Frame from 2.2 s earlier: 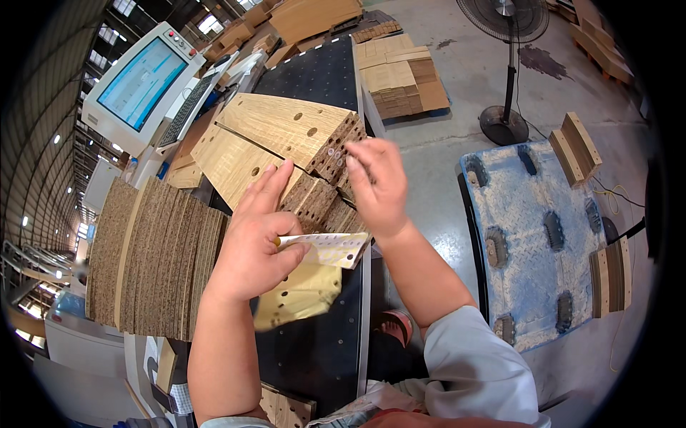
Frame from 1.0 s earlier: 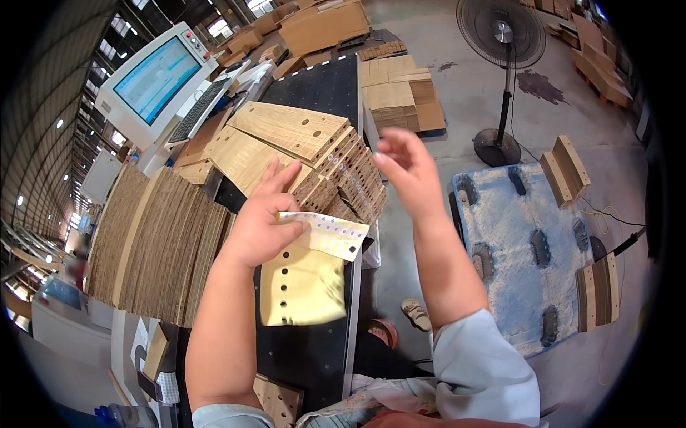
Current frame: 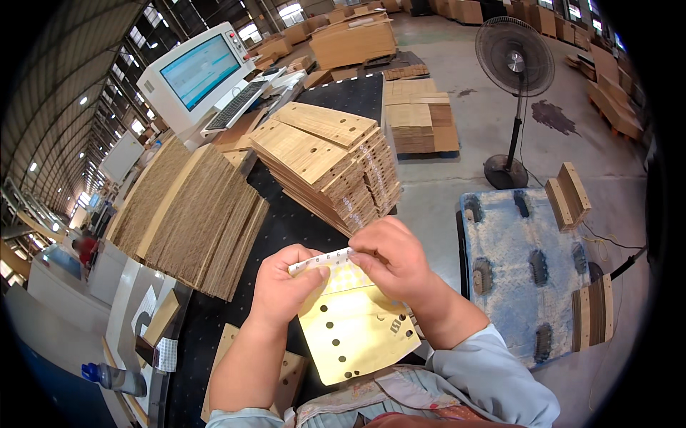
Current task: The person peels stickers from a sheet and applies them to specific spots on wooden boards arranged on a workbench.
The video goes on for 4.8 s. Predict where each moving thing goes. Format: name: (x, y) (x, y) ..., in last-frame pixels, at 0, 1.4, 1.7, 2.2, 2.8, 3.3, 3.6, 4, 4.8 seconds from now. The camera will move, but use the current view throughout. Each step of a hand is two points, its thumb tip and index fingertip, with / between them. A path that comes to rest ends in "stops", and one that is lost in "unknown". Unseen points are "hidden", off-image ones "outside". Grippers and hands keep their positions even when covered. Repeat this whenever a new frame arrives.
yellow sticker backing sheet: (352, 316) (342, 206) (341, 226) (339, 215) (344, 218) (358, 280) (348, 344) (331, 373) (307, 343)
left hand: (324, 272)/(320, 271) (343, 187)/(335, 182) (343, 187)/(337, 183) (344, 187)/(340, 182) (344, 185)/(338, 180) (352, 244)/(345, 245) (322, 295)/(331, 295) (303, 326)/(306, 332) (291, 336)/(299, 333)
right hand: (356, 258)/(356, 250) (362, 145)/(362, 140) (361, 145)/(362, 140) (363, 142)/(366, 131) (363, 137)/(360, 131) (378, 248)/(372, 220) (366, 302)/(358, 279) (327, 316)/(315, 306) (325, 329)/(312, 311)

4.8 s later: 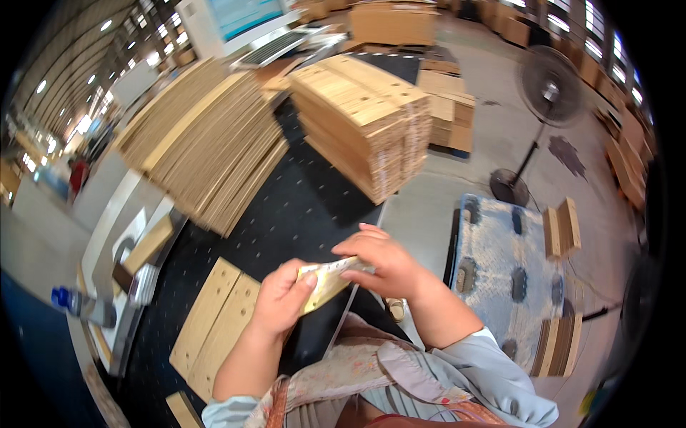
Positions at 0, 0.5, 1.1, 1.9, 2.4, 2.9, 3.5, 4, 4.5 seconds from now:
yellow sticker backing sheet: (327, 282) (235, 292) (175, 275) (186, 245) (170, 250) (178, 242) (160, 245) stops
left hand: (307, 274)/(316, 273) (220, 300)/(229, 294) (190, 314)/(189, 299) (152, 239)/(154, 235) (146, 237)/(153, 235) (146, 232)/(157, 232) (155, 302)/(152, 304) (156, 295)/(153, 291) (154, 290)/(153, 285)
right hand: (344, 273)/(337, 250) (281, 272)/(278, 249) (217, 258)/(210, 249) (216, 248)/(208, 240) (181, 241)/(174, 233) (180, 229)/(177, 222) (182, 265)/(180, 262) (154, 283)/(152, 281) (147, 287)/(142, 287)

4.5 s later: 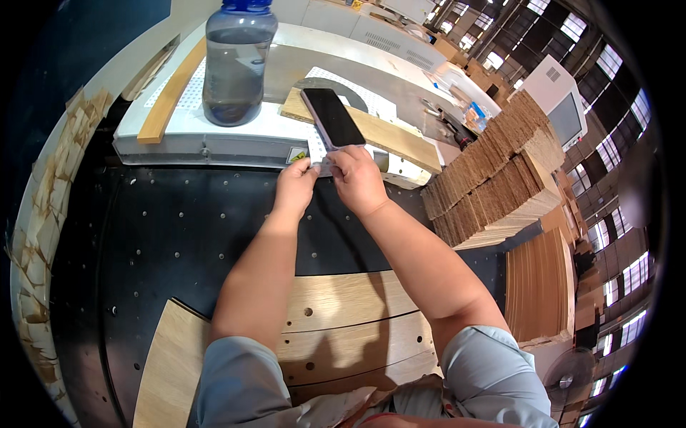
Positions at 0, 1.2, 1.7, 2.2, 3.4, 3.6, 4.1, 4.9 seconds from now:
white sticker sheet: (325, 155) (327, 154) (326, 154) (327, 154) (337, 162) (335, 160) (328, 161) (328, 160)
left hand: (318, 169)/(323, 164) (319, 166)/(324, 158) (319, 168)/(327, 159) (325, 170)/(331, 162) (336, 176)/(335, 163) (338, 173)/(338, 164) stops
right hand: (337, 168)/(332, 158) (336, 173)/(323, 158) (336, 174)/(324, 163) (335, 167)/(332, 165) (352, 171)/(356, 159) (351, 171)/(353, 159) (347, 168)/(339, 159) (346, 168)/(342, 158)

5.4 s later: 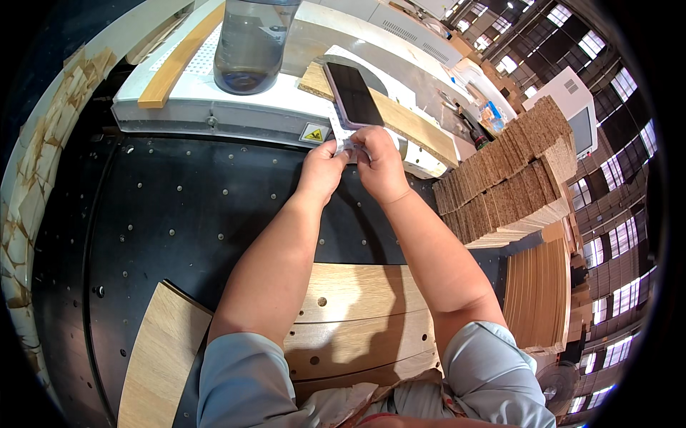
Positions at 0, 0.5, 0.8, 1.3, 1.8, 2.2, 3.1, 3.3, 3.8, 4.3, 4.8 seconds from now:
white sticker sheet: (344, 141) (344, 141) (350, 143) (345, 139) (350, 141) (350, 142) (348, 143) (363, 145) (369, 150) stops
left hand: (351, 151)/(355, 145) (351, 151)/(355, 145) (352, 151)/(356, 146) (351, 151)/(355, 146) (351, 152)/(356, 145) (351, 152)/(356, 145) (352, 152)/(356, 145) (348, 155)/(351, 147) (321, 120)/(314, 106) (542, 325)/(561, 322) (536, 333)/(560, 323)
right hand: (363, 152)/(356, 140) (360, 152)/(354, 139) (369, 148)/(363, 133) (365, 149)/(356, 136) (371, 150)/(363, 135) (373, 156)/(364, 140) (369, 151)/(363, 134) (389, 173)/(403, 147) (515, 335)/(522, 321) (527, 366)/(525, 365) (538, 344)/(537, 343)

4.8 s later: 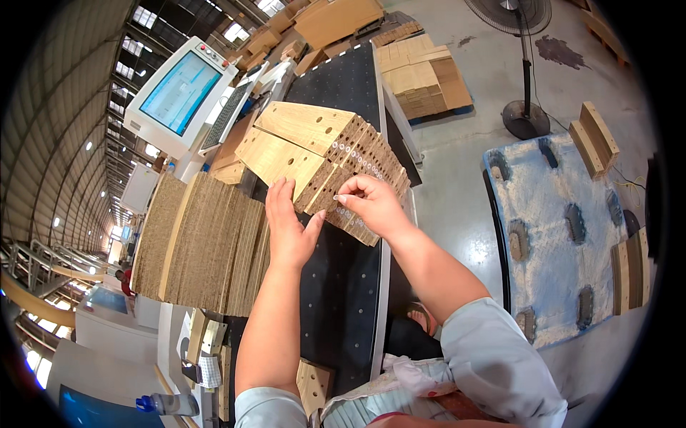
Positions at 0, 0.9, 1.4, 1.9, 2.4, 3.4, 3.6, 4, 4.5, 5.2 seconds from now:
right hand: (340, 199)/(342, 197) (341, 199)/(345, 193) (337, 208)/(341, 203) (338, 207)/(342, 203) (339, 206)/(357, 192) (332, 199)/(336, 195) (333, 199)/(336, 195) (334, 203)/(333, 201) (339, 196)/(345, 186) (333, 206)/(327, 202)

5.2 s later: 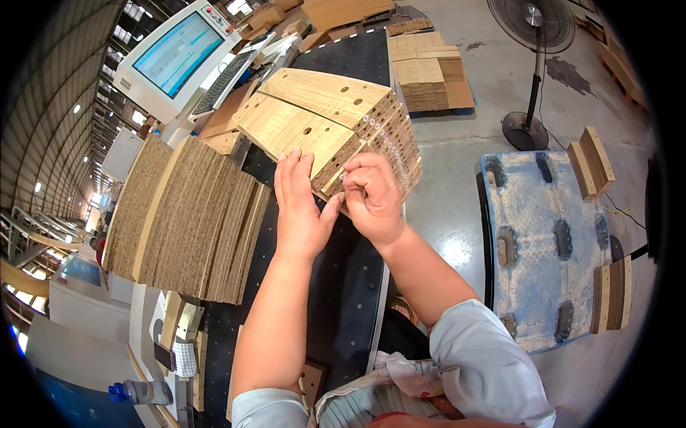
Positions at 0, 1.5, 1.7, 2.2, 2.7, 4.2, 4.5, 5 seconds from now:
white sticker sheet: (184, 358) (184, 358) (184, 358) (193, 342) (197, 347) (195, 355) stops
right hand: (351, 187)/(348, 182) (357, 297)/(362, 298) (296, 339)/(303, 339) (195, 349)/(192, 343) (195, 334)/(191, 328) (196, 349)/(189, 345) stops

